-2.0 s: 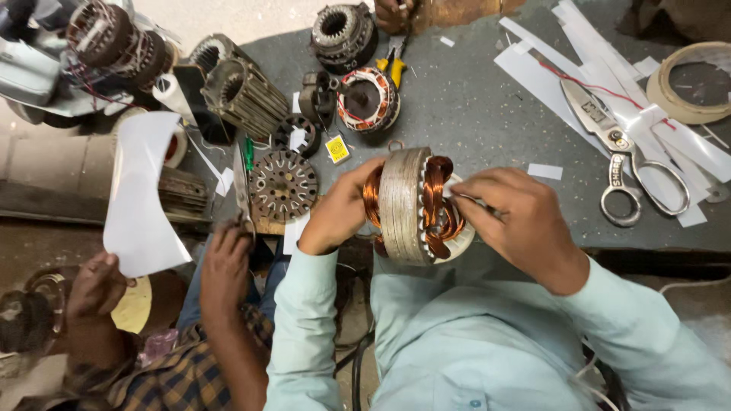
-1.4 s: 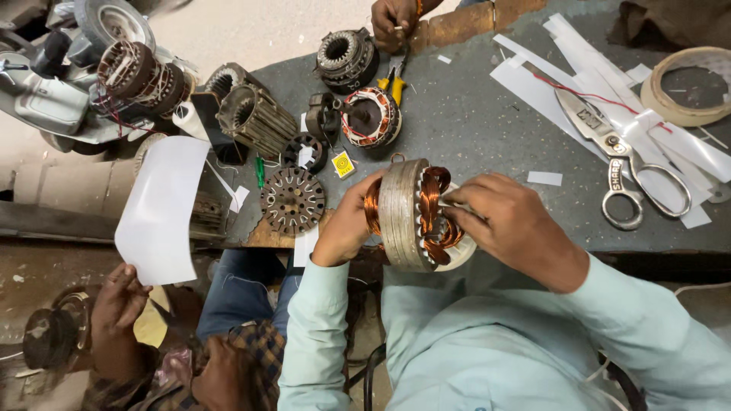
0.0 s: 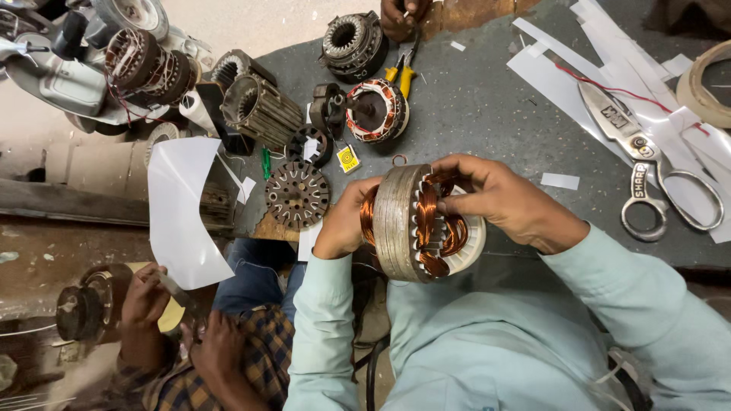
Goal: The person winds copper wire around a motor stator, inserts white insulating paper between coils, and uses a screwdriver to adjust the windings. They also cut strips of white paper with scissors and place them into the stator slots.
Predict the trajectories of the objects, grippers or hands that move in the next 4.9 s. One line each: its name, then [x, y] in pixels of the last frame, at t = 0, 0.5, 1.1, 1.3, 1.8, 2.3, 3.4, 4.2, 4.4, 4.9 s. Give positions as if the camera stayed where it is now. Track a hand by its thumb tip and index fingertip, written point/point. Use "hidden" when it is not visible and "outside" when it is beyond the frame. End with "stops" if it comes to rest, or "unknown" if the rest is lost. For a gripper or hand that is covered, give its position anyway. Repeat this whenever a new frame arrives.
steel stator with copper windings: [408, 223] [412, 226] [418, 219] [421, 218] [441, 200] [450, 206] [447, 208] [421, 213] [449, 188] [446, 204]
left hand: [401, 208]/[411, 185] [406, 295]/[390, 236] [420, 274]/[401, 236] [420, 280]/[408, 244] [396, 265]/[368, 229] [391, 260]/[388, 233] [438, 282]/[403, 276] [380, 276]/[363, 216] [412, 265]/[395, 246] [407, 262]/[401, 249]
right hand: [443, 205]/[426, 177] [470, 252]/[461, 235] [477, 258]/[480, 198] [470, 264]/[464, 235] [493, 235]/[488, 233] [492, 242]/[492, 234] [453, 270]/[484, 262] [480, 239]/[471, 189] [475, 253]/[485, 226] [474, 255]/[485, 249]

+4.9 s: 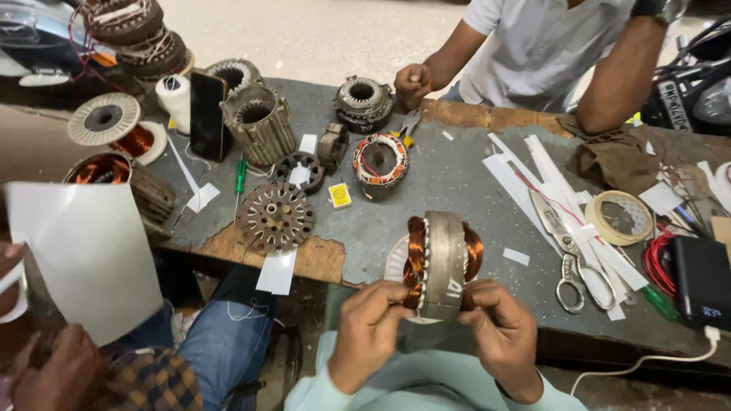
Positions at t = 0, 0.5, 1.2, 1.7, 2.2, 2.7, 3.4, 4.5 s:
empty white plastic spool: [402, 265] [402, 265] [402, 265] [402, 265] [472, 286] [482, 207] [483, 194] [483, 194]
left hand: [402, 308]/[403, 293] [420, 307]/[407, 304] [409, 309]/[404, 291] [342, 316]/[340, 270] [432, 334]/[416, 275] [435, 327]/[429, 270] [420, 250]/[448, 226] [383, 287]/[382, 272]
right hand: [464, 313]/[468, 311] [470, 310]/[478, 322] [463, 320]/[470, 307] [564, 325]/[545, 278] [498, 291]/[491, 269] [505, 241]/[495, 221] [492, 272]/[483, 267] [447, 316]/[448, 293]

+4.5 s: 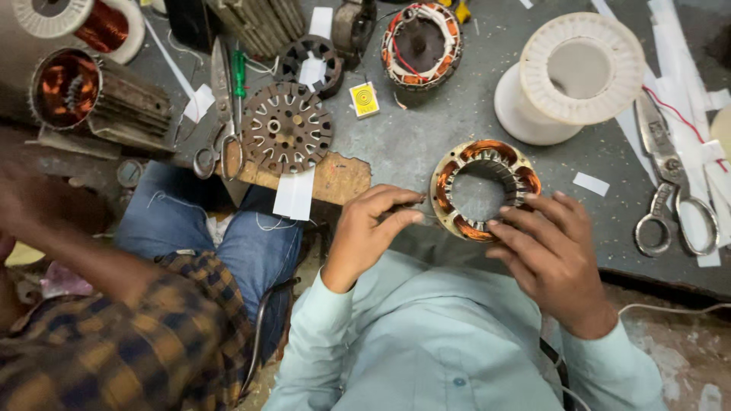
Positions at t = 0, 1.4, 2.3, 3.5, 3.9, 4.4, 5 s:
left hand: [414, 215]/[414, 196] [405, 249]/[408, 236] [277, 202]/[279, 181] [450, 314]/[438, 273] [450, 266]/[449, 259] [470, 275]/[468, 265] [461, 274]/[462, 266]
right hand: [492, 252]/[497, 227] [444, 244]/[442, 229] [429, 316]/[409, 300] [450, 392]/[432, 386] [473, 270]/[463, 262] [479, 266]/[466, 258] [482, 265]/[470, 259]

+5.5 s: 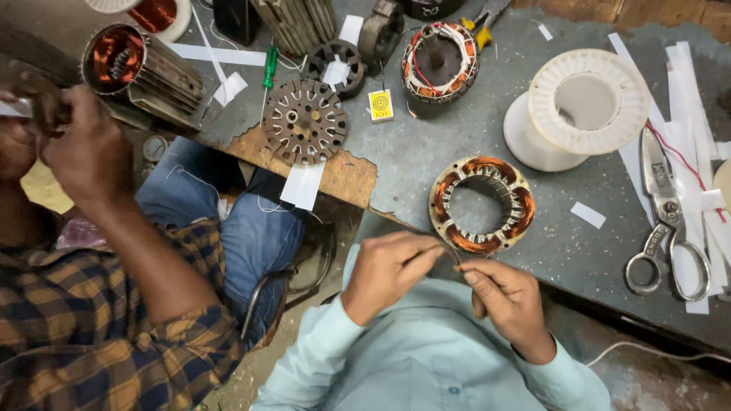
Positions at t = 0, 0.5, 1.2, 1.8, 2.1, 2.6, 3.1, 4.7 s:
steel stator with copper windings: [481, 204] [481, 204] [481, 204] [490, 216] [509, 217] [477, 213] [478, 236] [430, 231]
empty white plastic spool: [576, 110] [576, 110] [576, 110] [576, 110] [576, 110] [581, 139] [493, 249] [485, 247]
left hand: [443, 275]/[446, 265] [447, 283]/[444, 272] [457, 273]/[458, 252] [464, 279]/[477, 263] [490, 279]/[482, 221] [468, 227]/[469, 209] [445, 243]/[452, 213] [415, 283]/[406, 230]
right hand: [471, 276]/[461, 269] [465, 277]/[462, 266] [457, 323]/[473, 266] [486, 272]/[496, 251] [606, 209]/[610, 193] [603, 170]/[608, 139] [496, 274]/[510, 231] [723, 342]/outside

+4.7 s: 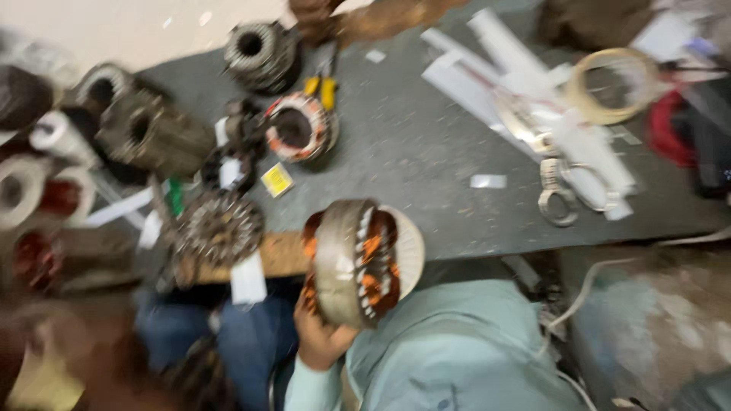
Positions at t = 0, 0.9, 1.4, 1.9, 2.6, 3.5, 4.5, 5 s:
green-handled screwdriver: hidden [442, 279] [427, 275] [426, 276] [565, 238] [433, 232] [412, 240] [531, 197]
left hand: [367, 311]/[339, 267] [364, 303]/[313, 258] [363, 308]/[318, 262] [364, 310]/[344, 283] [328, 249]/[302, 193] [343, 235]/[351, 203] [351, 253]/[373, 201] [266, 282]/[245, 238]
right hand: [659, 228]/[659, 192] [488, 307]/[453, 284] [471, 299]/[422, 275] [412, 288]/[426, 272] [540, 246]/[534, 224] [437, 252]/[430, 229] [407, 249]/[439, 249] [587, 164]/[604, 163]

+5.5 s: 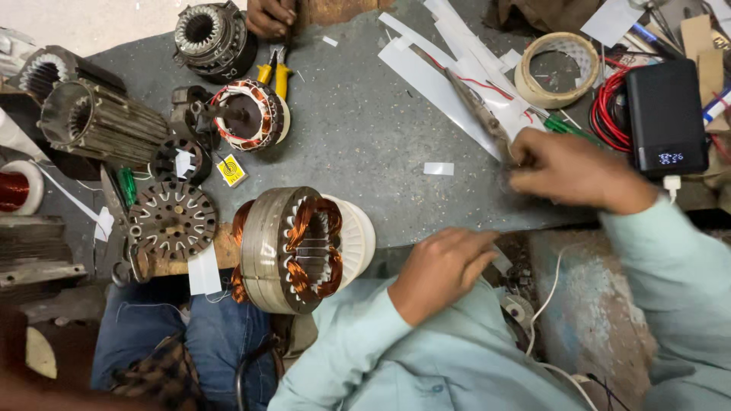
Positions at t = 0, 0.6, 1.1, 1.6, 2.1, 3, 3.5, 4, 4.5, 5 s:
large silver scissors marked SHARP: [498, 135] [616, 226] [527, 191] [512, 218] [529, 206] [520, 254] [496, 282] [499, 283] [500, 284] [493, 281]
wide white insulating paper strip: [434, 91] [461, 156] [455, 256] [457, 263] [475, 256] [461, 243] [457, 239] [457, 239] [451, 239] [464, 242]
left hand: [486, 261]/[486, 240] [505, 245]/[519, 224] [433, 289]/[435, 279] [447, 262]/[446, 223] [463, 253]/[462, 236] [447, 240]/[445, 226] [446, 236]/[444, 221] [448, 237]/[445, 220] [445, 233]/[443, 218] [460, 234]/[457, 219]
right hand: [510, 183]/[521, 164] [576, 280]/[575, 272] [477, 226]/[491, 222] [489, 256]/[486, 248] [503, 248]/[497, 242] [512, 289]/[505, 287] [505, 330]/[506, 318] [513, 325]/[515, 324] [508, 323]/[513, 325] [499, 325]/[505, 317]

